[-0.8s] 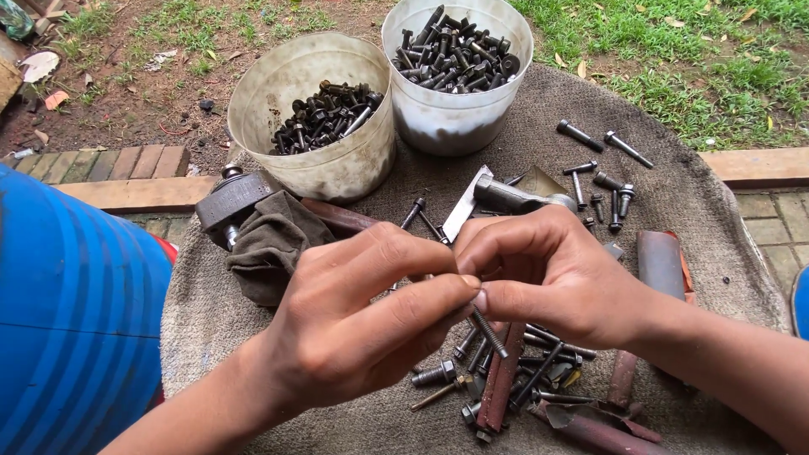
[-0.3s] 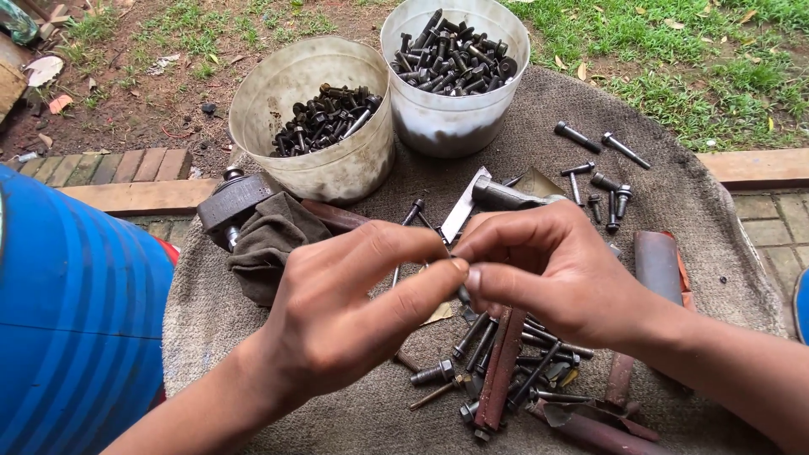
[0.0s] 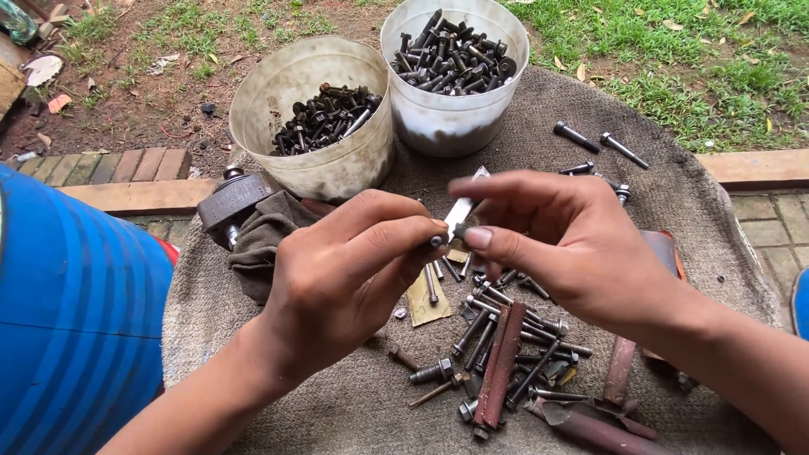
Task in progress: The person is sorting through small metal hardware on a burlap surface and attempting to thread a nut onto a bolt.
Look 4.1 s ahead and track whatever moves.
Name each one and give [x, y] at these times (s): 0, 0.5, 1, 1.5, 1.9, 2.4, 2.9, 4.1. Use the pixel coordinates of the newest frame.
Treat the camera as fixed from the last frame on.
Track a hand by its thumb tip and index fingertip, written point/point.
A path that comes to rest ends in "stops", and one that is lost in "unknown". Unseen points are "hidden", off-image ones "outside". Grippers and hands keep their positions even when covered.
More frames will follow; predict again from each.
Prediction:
dark steel bolt: [435, 243] [453, 258] [461, 266] [463, 271] [464, 276] [450, 268] [448, 266] [451, 274]
small dark gray sandpaper scrap: [463, 231] [465, 248] [474, 255] [480, 241] [484, 228] [491, 212] [454, 279] [466, 282]
left hand: [432, 248]/[439, 225] [443, 258]/[449, 240] [454, 270]/[458, 253] [458, 276]/[461, 259] [458, 280]/[462, 262] [455, 279]/[453, 259] [440, 272]/[449, 255] [445, 292]/[454, 268]
right hand: [467, 246]/[448, 210] [461, 256]/[471, 254] [468, 264]/[482, 263] [473, 266]/[485, 269] [473, 270]/[486, 275] [494, 220]/[498, 182] [467, 298]/[468, 287] [477, 311]/[477, 286]

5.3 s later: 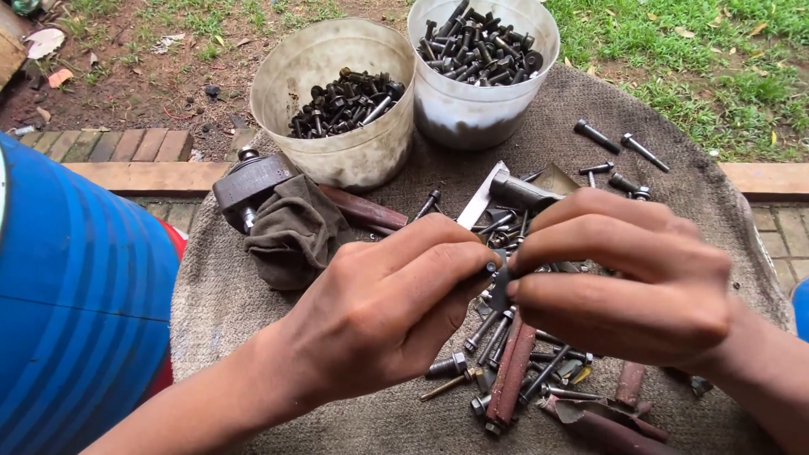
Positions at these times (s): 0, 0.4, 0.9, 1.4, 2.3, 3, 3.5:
dark steel bolt: [489, 268] [495, 274] [497, 274] [493, 278] [505, 284] [510, 290] [512, 299]
small dark gray sandpaper scrap: [501, 283] [499, 290] [506, 262] [512, 238] hidden hidden hidden
left hand: [472, 284]/[493, 260] [474, 285]/[493, 257] [477, 282]/[494, 256] [477, 289]/[491, 261] [483, 282]/[510, 262] [490, 293]/[509, 277] [490, 304]/[513, 278]
right hand: [515, 299]/[517, 283] [500, 301]/[511, 285] [497, 291]/[507, 280] [513, 227]/[521, 232] [507, 271]/[510, 258] [511, 283]/[513, 281] [517, 295]/[535, 276]

